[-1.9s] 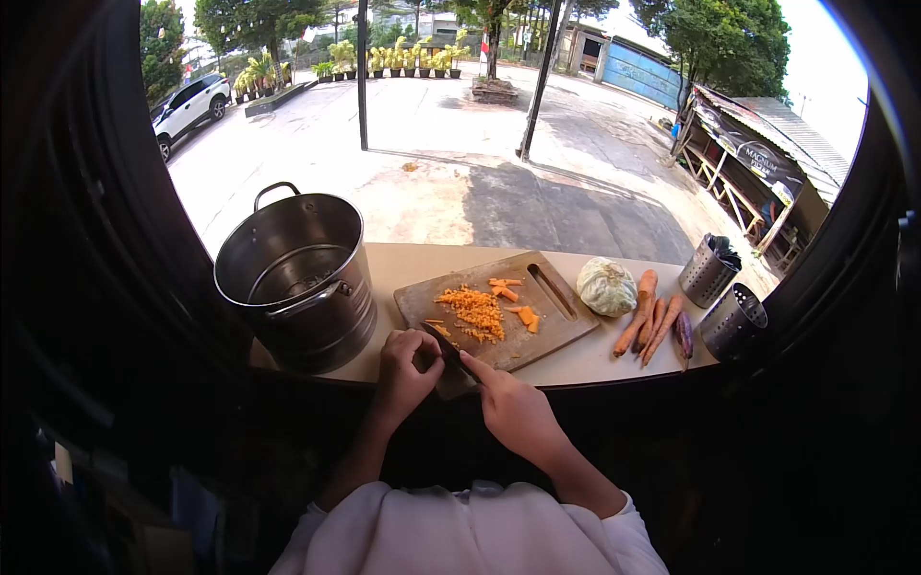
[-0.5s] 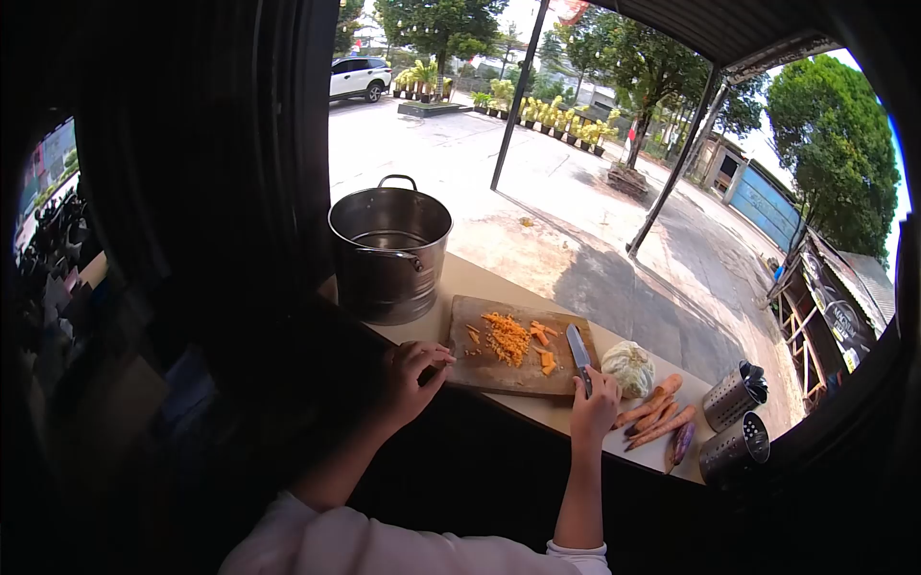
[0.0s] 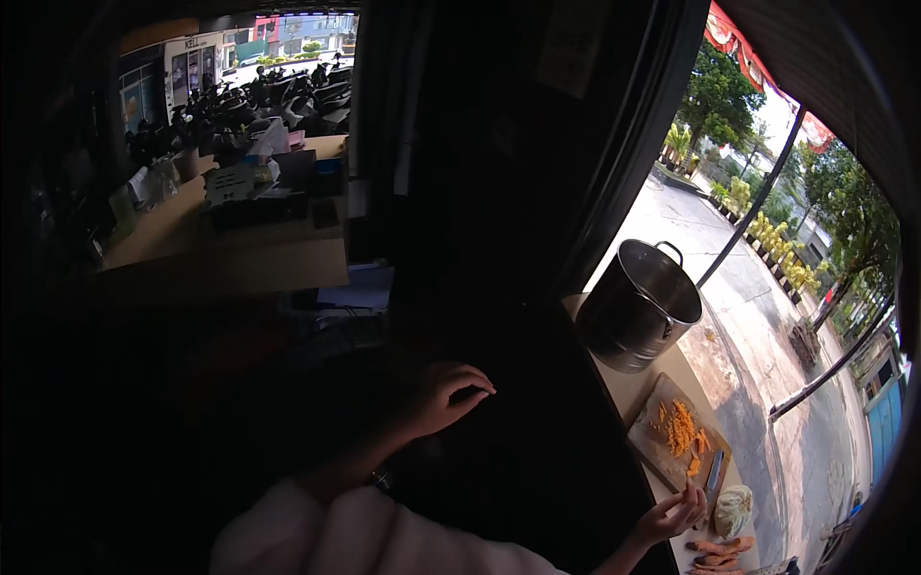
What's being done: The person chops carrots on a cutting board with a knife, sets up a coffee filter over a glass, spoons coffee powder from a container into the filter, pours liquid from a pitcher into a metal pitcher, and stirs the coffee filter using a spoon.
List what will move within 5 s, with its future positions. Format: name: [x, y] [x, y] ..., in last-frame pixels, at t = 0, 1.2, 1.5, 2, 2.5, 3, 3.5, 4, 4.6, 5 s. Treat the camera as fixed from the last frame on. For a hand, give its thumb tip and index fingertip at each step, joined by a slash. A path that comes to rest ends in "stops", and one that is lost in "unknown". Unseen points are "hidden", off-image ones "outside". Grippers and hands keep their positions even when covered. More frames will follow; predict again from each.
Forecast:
clear glass cup with handle: hidden hidden hidden [170, 190] [170, 190] [170, 190] [171, 207] [168, 208] [161, 207] [165, 213]
left hand: [487, 397]/[490, 391] [106, 344]/[107, 341] [105, 288]/[107, 287] [136, 244]/[139, 241] [153, 213]/[155, 211] [148, 207]/[152, 212] [149, 207]/[153, 212] [152, 203]/[157, 200] [156, 211]/[157, 192] [157, 220]/[163, 199]
right hand: [686, 494]/[691, 483] [155, 334]/[151, 331] [146, 271]/[144, 270] [151, 239]/[150, 235] [153, 222]/[155, 218] [164, 196]/[164, 175] [164, 208]/[171, 191] [162, 205]/[172, 199] [156, 209]/[168, 196] [159, 218]/[168, 202]

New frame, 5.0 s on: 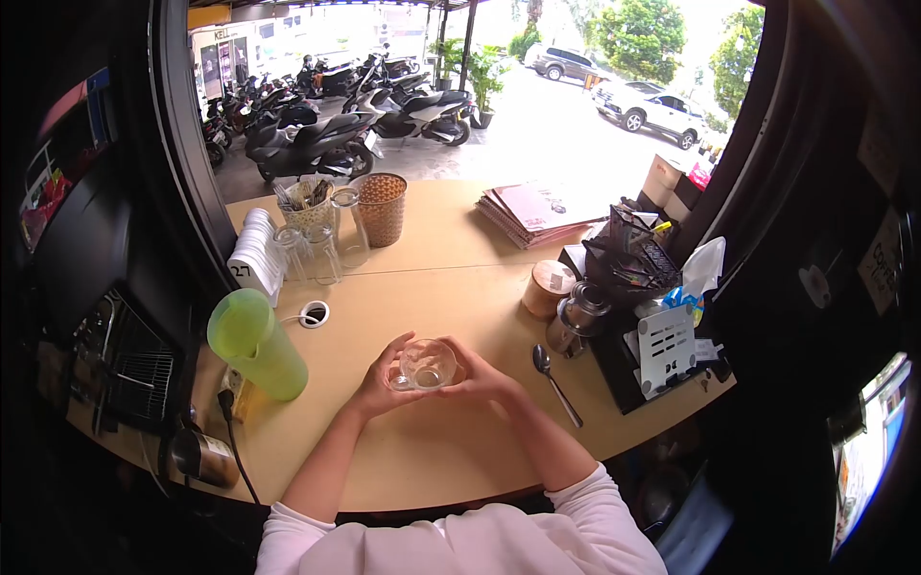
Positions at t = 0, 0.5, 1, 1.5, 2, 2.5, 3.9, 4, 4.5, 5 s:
clear glass cup with handle: [424, 365] [437, 382] [437, 382] [434, 383] [413, 394] [411, 395] hidden hidden hidden hidden
metal coffee filter: [583, 309] [583, 309] [585, 307] [538, 319] [439, 374] [436, 376] [442, 384] [438, 384] [438, 384] [446, 380]
round metal filter lid: [589, 300] [589, 300] [588, 297] [545, 311] [440, 363] [437, 364] [447, 373] [444, 373] [440, 374] [519, 363]
left hand: [428, 397]/[412, 333] [432, 412]/[433, 360] [433, 414]/[432, 367] [435, 415]/[432, 367] [434, 415]/[432, 371] [433, 410]/[429, 367] [435, 409]/[446, 354] stops
right hand: [437, 394]/[431, 340] [575, 309]/[599, 292] [569, 309]/[599, 297] [522, 329]/[561, 306] [432, 393]/[447, 353] [426, 396]/[445, 354] [428, 410]/[464, 353] [426, 409]/[461, 348] [424, 405]/[441, 352] [562, 356]/[513, 342]

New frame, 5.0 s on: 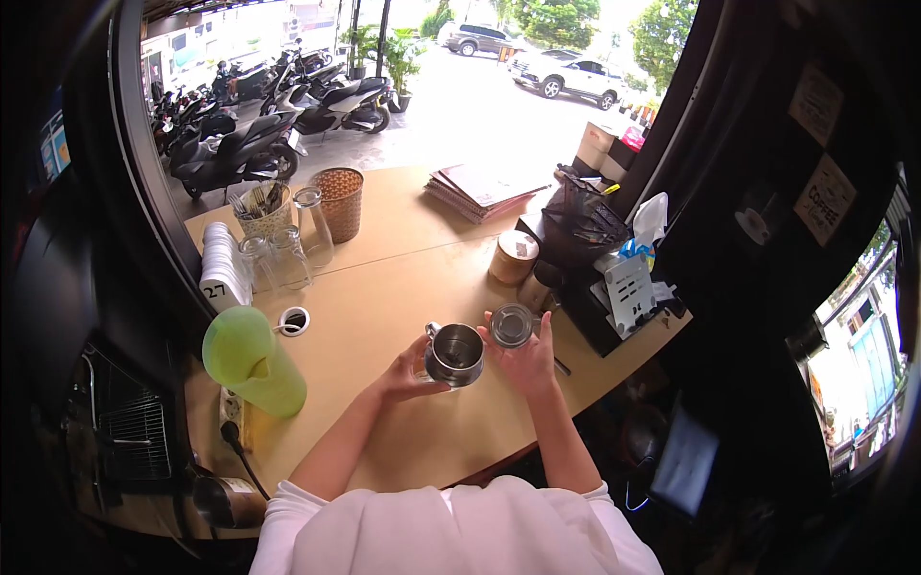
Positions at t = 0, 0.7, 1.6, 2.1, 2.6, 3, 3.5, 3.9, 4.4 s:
round metal filter lid: [511, 326] [535, 373] [561, 346] stops
coffee powder jar: [512, 259] [512, 259] [512, 259] [508, 260] [478, 285] [455, 306] [453, 307] [456, 313] [458, 317]
round wooden jar lid: [518, 244] [518, 244] [518, 244] [512, 244] [480, 266] [460, 292] stops
left hand: [449, 391]/[443, 334] [450, 391]/[446, 334] [444, 390]/[439, 328] [381, 331]/[422, 311] [422, 339]/[423, 319] [450, 326]/[446, 293] [462, 322]/[455, 289] [454, 326]/[448, 293] [461, 329]/[453, 290]
right hand: [548, 313]/[501, 309] [545, 368]/[556, 365] [576, 337]/[582, 333] [492, 254]/[508, 237] [463, 284]/[473, 253] [441, 311]/[453, 280] [443, 310]/[447, 283] [446, 318]/[439, 293] [456, 309]/[445, 284]

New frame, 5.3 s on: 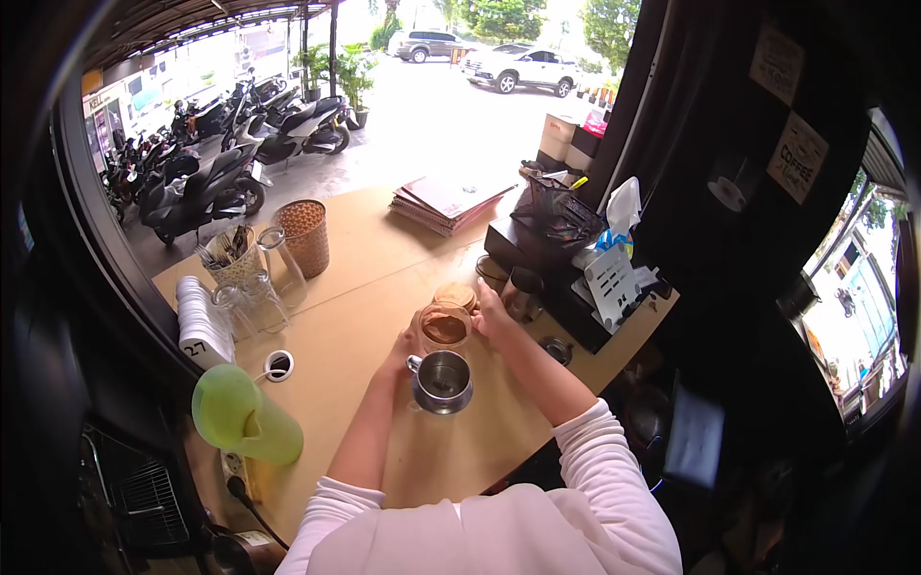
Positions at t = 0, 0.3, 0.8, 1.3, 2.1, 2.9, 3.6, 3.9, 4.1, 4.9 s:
metal spoon: [523, 344] [523, 344] [523, 344] [536, 353] [547, 357] [470, 315] [469, 308] stops
left hand: [443, 355]/[426, 311] [444, 356]/[429, 313] [402, 346]/[400, 335] [429, 404]/[413, 357] [449, 421]/[416, 374] [455, 423]/[427, 362] [447, 414]/[447, 364] [458, 419]/[444, 365] stops
right hand: [478, 277]/[469, 284] [486, 322]/[493, 305] [571, 380]/[581, 372] [551, 378]/[559, 375] [572, 367]/[576, 370] [496, 288]/[499, 275] [488, 295]/[485, 292] [497, 291]/[491, 289] [506, 289]/[498, 283] [510, 288]/[499, 284]

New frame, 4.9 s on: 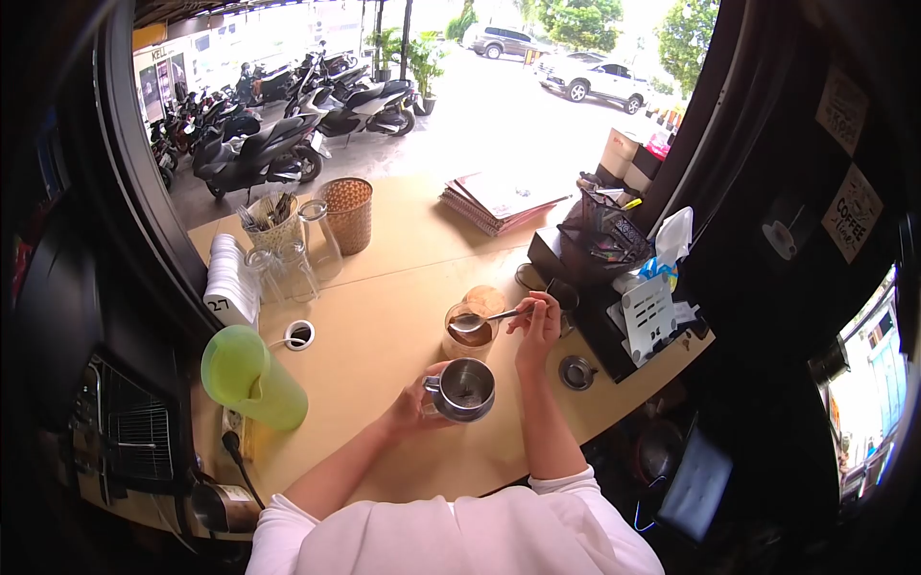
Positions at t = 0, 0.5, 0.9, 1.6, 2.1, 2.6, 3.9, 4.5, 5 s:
metal spoon: [494, 318] [523, 325] [496, 369] [508, 367] [486, 322] [481, 326] [495, 319] [516, 357] [483, 390]
left hand: [461, 422]/[457, 366] [448, 400]/[453, 363] [458, 408]/[459, 367] [430, 365]/[458, 366] [431, 371]/[458, 363] [448, 401]/[455, 366] [459, 415]/[455, 366] [453, 403]/[456, 364] [449, 405]/[452, 364]
right hand: [543, 301]/[532, 295] [593, 303]/[578, 295] [528, 368]/[525, 360] [559, 376]/[551, 369] [518, 299]/[515, 301] [515, 307]/[513, 310] [558, 313]/[542, 311] [593, 330]/[573, 331] [499, 399]/[502, 396]

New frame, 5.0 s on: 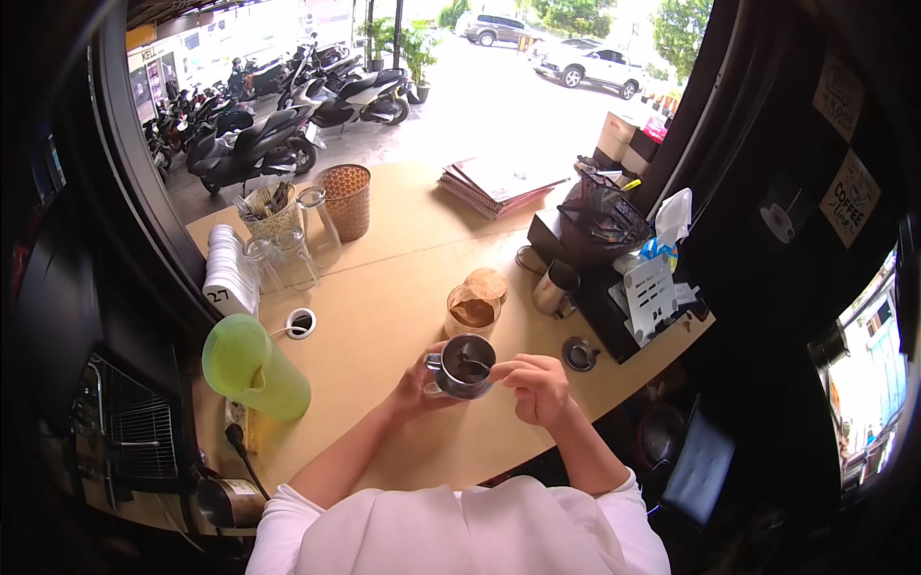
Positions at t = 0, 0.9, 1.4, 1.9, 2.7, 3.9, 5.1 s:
metal spoon: [489, 369] [491, 308] [490, 307] [500, 309] [513, 310] [515, 356] [501, 309]
left hand: [454, 388]/[456, 346] [460, 396]/[455, 346] [460, 394]/[455, 348] [432, 351]/[459, 345] [463, 400]/[453, 346] [454, 377]/[454, 343] [464, 398]/[453, 345]
right hand: [506, 379]/[509, 375] [525, 301]/[526, 303] [513, 299]/[518, 300] [527, 310]/[530, 308] [576, 327]/[564, 315] [560, 371]/[558, 358] [545, 302]/[540, 301]

